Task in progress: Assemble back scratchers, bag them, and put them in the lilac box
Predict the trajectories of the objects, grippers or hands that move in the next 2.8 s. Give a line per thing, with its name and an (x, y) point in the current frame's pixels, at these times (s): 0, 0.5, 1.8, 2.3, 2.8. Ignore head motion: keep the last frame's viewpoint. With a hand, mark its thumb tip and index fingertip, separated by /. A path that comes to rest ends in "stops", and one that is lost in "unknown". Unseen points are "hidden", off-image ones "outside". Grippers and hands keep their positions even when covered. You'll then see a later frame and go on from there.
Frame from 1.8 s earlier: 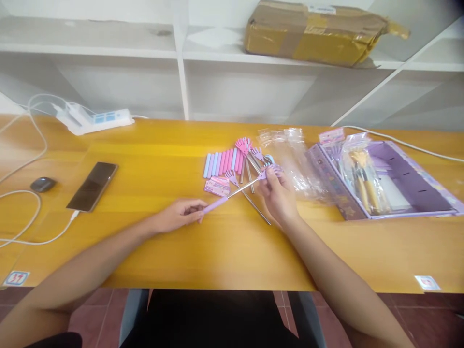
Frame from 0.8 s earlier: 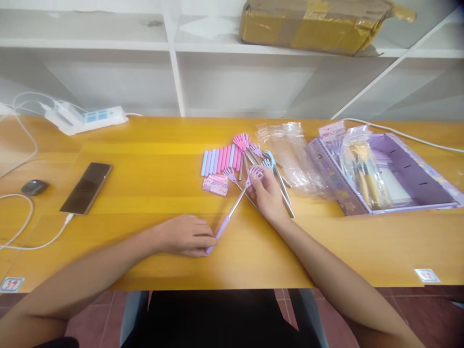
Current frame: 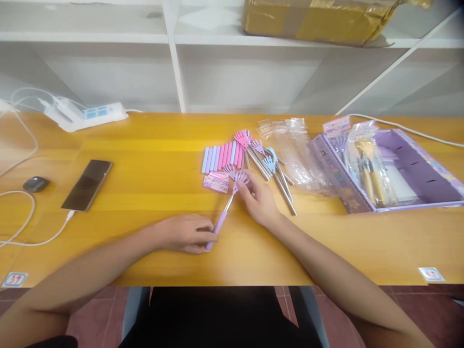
purple telescopic back scratcher: (228, 209) (222, 201) (356, 167) (342, 159) (319, 148)
left hand: (208, 247)/(217, 246) (210, 223)/(211, 225) (211, 215)/(203, 221) (204, 207)/(201, 215) (204, 203)/(198, 213)
right hand: (237, 182)/(235, 174) (240, 186)/(231, 184) unknown

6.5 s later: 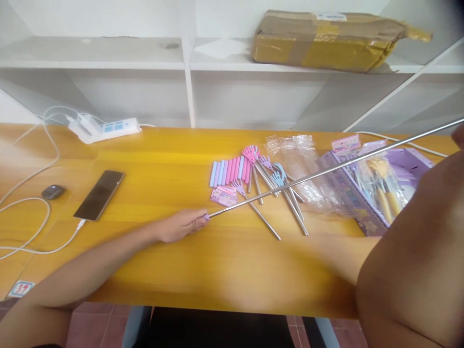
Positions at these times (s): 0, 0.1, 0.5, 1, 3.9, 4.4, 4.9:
purple telescopic back scratcher: (337, 167) (342, 167) (343, 163) (235, 184) (356, 174) (210, 210) (210, 208)
left hand: (208, 219)/(199, 229) (208, 219)/(199, 228) (208, 218)/(199, 228) (206, 212)/(197, 222) (212, 233)/(201, 240) (210, 217)/(201, 229) (210, 213)/(210, 223)

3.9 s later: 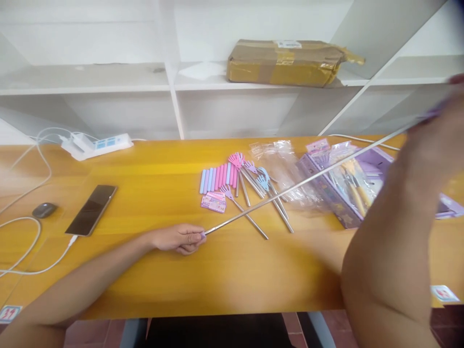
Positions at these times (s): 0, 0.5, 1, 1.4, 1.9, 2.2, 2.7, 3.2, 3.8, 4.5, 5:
purple telescopic back scratcher: (319, 174) (200, 216) (200, 215) (204, 211) (204, 214) (201, 213) (191, 202) (207, 196) (225, 220) (230, 221) (231, 220)
clear plastic bag: hidden hidden hidden (288, 172) (284, 146) (194, 197) (169, 230) (178, 248) (187, 234) (185, 231) (185, 229)
left hand: (202, 238)/(193, 246) (199, 222)/(192, 235) (200, 219)/(201, 229) (202, 220)/(207, 221) (202, 229)/(207, 226) (201, 237)/(198, 230) (196, 214)/(199, 218) (196, 220)/(197, 226) (189, 202)/(193, 211) stops

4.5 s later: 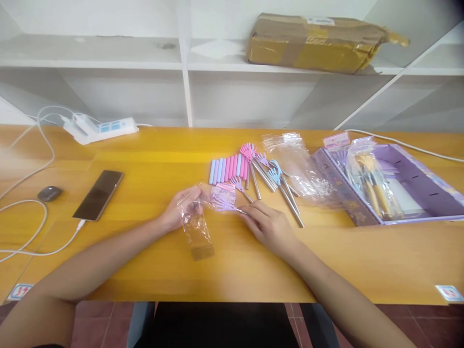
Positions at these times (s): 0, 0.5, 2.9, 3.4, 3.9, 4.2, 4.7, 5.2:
purple telescopic back scratcher: (241, 212) (243, 211) (216, 212) (212, 201) (203, 203) (192, 213) (192, 214) (191, 199)
clear plastic bag: (194, 220) (195, 218) (183, 205) (165, 186) (178, 192) (177, 207) (181, 208) (188, 199)
left hand: (199, 190)/(204, 198) (201, 191)/(205, 198) (210, 211)/(198, 226) (202, 197)/(202, 209) (205, 201)/(205, 217) (217, 223)/(212, 235) (220, 228)/(227, 225) (212, 209)/(214, 214)
right hand: (244, 215)/(239, 210) (245, 215)/(240, 210) (235, 224)/(231, 221) (243, 217)/(244, 222) (242, 224)/(240, 227) (238, 230)/(238, 229) (232, 234)/(235, 237) (243, 238)/(235, 224)

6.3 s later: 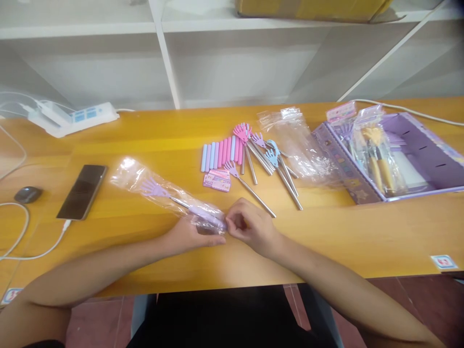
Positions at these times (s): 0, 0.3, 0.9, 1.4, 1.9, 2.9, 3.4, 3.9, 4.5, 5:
purple telescopic back scratcher: (185, 206) (187, 203) (190, 205) (194, 205) (210, 218) (223, 273) stops
clear plastic bag: (170, 197) (175, 195) (181, 197) (186, 198) (207, 212) (221, 267) stops
pink and purple label card: hidden hidden hidden hidden hidden (218, 181) (218, 181) (218, 181) (227, 177) (238, 191)
left hand: (225, 238)/(223, 226) (223, 232)/(222, 228) (223, 239)/(224, 234) (224, 239)/(225, 239) (224, 249)/(231, 258) (213, 212)/(211, 204) (213, 217)/(216, 206) (215, 220)/(215, 210) (205, 202)/(201, 199) (203, 204)/(203, 205)
right hand: (227, 219)/(230, 222) (226, 220)/(229, 214) (217, 234)/(229, 239) (218, 230)/(220, 246) (229, 218)/(227, 231) (218, 243)/(218, 246) (231, 203)/(221, 193) (231, 203)/(223, 194) (238, 198)/(229, 182) (242, 195)/(244, 191)

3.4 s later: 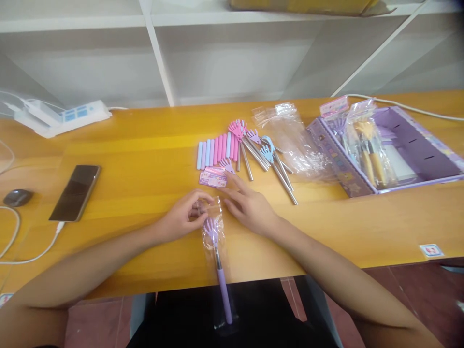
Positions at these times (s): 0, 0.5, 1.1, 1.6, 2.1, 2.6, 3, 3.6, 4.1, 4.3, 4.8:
pink and purple label card: (213, 178) (213, 178) (222, 174) (234, 187) (227, 196) (230, 194) (228, 192) (222, 199) (219, 202) (219, 204) (217, 208)
left hand: (209, 215)/(212, 204) (211, 217)/(211, 207) (201, 199)/(197, 197) (199, 202)/(199, 203) (203, 204)/(207, 205) (206, 215)/(217, 198) (203, 219)/(221, 195) (196, 206)/(221, 196) stops
right hand: (227, 200)/(218, 191) (228, 200)/(219, 192) (234, 195)/(225, 179) (237, 191)/(239, 187) (236, 192)/(229, 197) (232, 195)/(233, 186) (237, 190)/(236, 188) (235, 197)/(224, 192) (232, 202)/(221, 197) (232, 205)/(219, 199) (230, 211)/(216, 204)

